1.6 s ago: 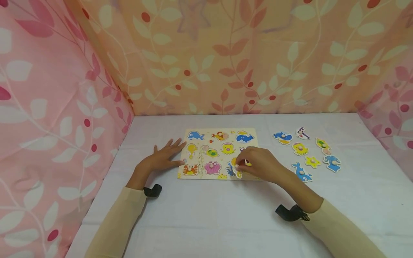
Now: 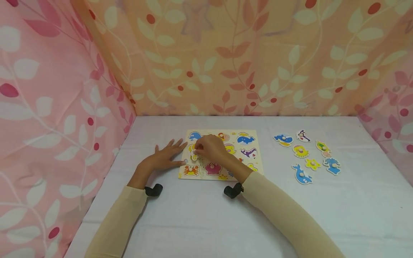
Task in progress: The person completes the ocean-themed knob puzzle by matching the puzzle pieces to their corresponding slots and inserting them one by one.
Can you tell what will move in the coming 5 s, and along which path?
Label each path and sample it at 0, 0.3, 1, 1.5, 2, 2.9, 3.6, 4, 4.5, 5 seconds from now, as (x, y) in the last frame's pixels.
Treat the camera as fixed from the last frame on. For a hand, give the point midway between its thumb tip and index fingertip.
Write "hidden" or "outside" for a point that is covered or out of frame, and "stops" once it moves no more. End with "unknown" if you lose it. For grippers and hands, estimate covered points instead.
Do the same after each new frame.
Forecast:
right hand: (193, 151) (192, 151) (189, 151) (188, 151) (189, 151) (196, 157) (221, 163) (237, 165) (262, 167) (285, 169)

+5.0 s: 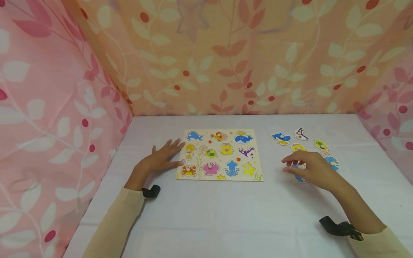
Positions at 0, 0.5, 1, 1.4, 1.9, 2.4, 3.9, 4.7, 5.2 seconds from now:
blue dolphin puzzle piece: (299, 176) (299, 176) (299, 176) (300, 174) (300, 174) (299, 177) (295, 179) (295, 172) (291, 170)
right hand: (283, 168) (299, 167) (301, 170) (300, 173) (300, 175) (298, 176) (295, 177) (297, 172) (293, 171)

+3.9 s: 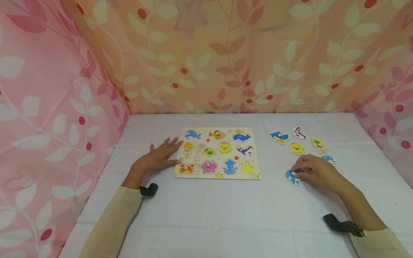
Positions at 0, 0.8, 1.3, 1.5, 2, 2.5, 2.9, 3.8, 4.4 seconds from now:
blue dolphin puzzle piece: (292, 177) (293, 171) (289, 169) (283, 166) (264, 154) (248, 145) (230, 139) (203, 134) (192, 134)
right hand: (293, 176) (295, 171) (291, 169) (284, 166) (265, 155) (249, 147) (230, 141) (202, 134) (190, 133)

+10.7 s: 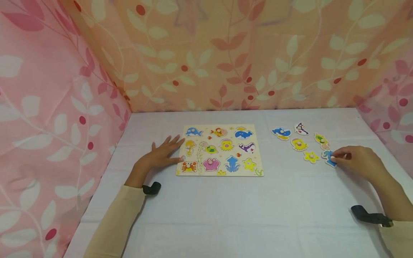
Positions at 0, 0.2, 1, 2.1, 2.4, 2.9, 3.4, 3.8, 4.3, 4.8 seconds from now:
blue squid puzzle piece: (330, 158) (330, 158) (332, 160) (332, 159) (324, 159) (304, 163) (281, 164) (262, 162) (243, 164) (234, 165)
right hand: (335, 160) (335, 160) (336, 161) (336, 160) (327, 162) (306, 166) (283, 165) (264, 163) (244, 165) (234, 166)

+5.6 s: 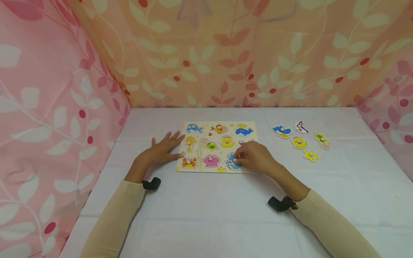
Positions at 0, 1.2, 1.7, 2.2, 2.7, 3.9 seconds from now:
right hand: (233, 162) (230, 161) (230, 161) (230, 161) (239, 154) (301, 142)

